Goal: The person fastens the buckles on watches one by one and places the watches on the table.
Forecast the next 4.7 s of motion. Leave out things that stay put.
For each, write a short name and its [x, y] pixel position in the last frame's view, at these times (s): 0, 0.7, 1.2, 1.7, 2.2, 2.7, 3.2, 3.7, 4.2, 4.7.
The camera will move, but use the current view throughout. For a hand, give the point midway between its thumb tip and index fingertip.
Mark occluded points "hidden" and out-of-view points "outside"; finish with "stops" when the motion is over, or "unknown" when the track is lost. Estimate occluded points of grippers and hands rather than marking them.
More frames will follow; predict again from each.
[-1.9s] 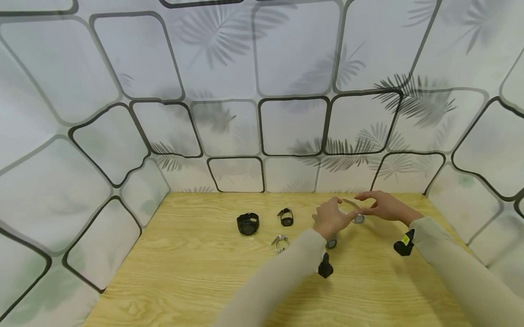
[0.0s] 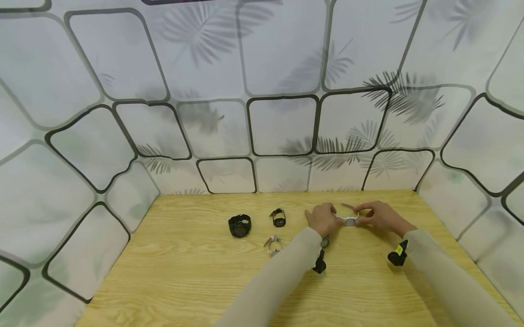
white watch: [349, 218] [348, 217] [347, 208] [343, 207] [341, 208] [340, 210] [338, 212] [338, 214] [337, 215] [334, 220]
left hand: [340, 217] [340, 215] [339, 205] [335, 206] [335, 208] [333, 205] [330, 205] [331, 203] [330, 205] [328, 208]
right hand: [352, 216] [354, 214] [356, 204] [352, 203] [350, 206] [349, 208] [347, 210] [346, 206] [346, 202] [342, 207]

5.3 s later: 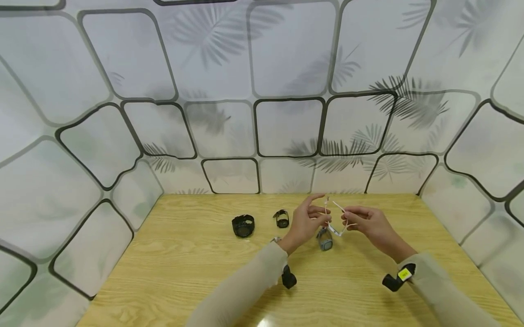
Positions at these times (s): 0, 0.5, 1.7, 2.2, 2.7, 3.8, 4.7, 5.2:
white watch: [336, 223] [333, 225] [332, 232] [329, 229] [327, 227] [321, 222] [318, 219] [319, 224]
left hand: [328, 206] [327, 211] [328, 216] [324, 213] [327, 215] [326, 218] stops
right hand: [343, 212] [341, 216] [332, 221] [332, 222] [329, 221] [331, 208] [319, 211] [321, 212]

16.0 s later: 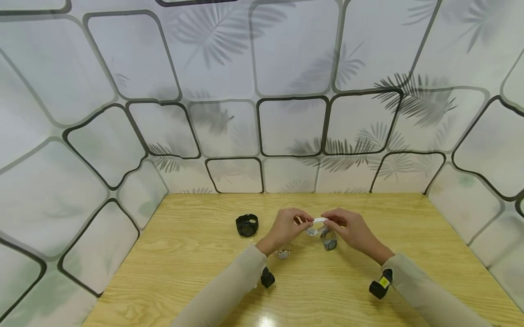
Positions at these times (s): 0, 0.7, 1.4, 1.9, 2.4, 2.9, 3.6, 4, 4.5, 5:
white watch: [315, 226] [313, 229] [312, 230] [315, 224] [312, 226] [313, 227] [311, 219] [313, 220] [313, 213] [313, 214]
right hand: [323, 219] [319, 223] [316, 223] [319, 214] [314, 214] [315, 215] [313, 215] [313, 217] [314, 210] [313, 210]

